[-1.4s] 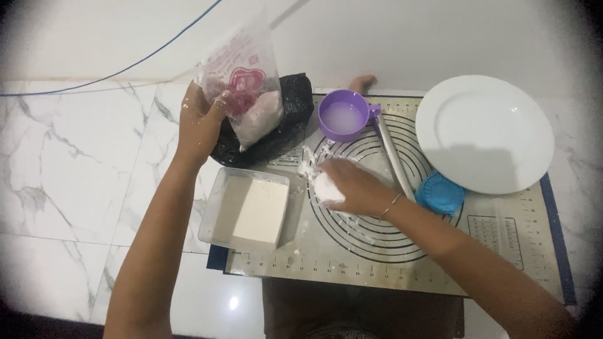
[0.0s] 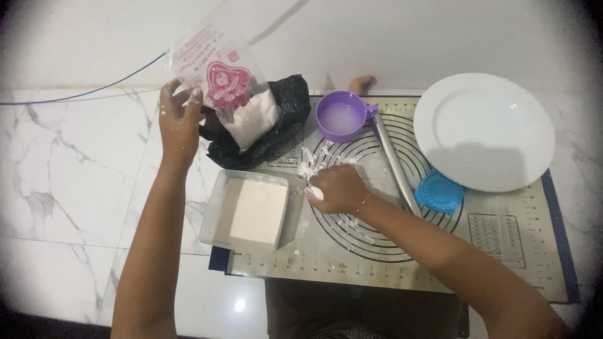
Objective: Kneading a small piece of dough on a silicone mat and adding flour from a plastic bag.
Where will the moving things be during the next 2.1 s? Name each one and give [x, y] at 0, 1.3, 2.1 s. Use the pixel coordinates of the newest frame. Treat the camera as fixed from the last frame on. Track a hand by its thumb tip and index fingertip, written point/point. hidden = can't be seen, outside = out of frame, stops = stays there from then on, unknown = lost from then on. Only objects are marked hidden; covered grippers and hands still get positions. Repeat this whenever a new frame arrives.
left hand: [201, 88]/[181, 77] [300, 195]/[295, 166] [312, 224]/[314, 206]
right hand: [307, 192]/[319, 188] [315, 212]/[313, 177] [310, 187]/[317, 175]

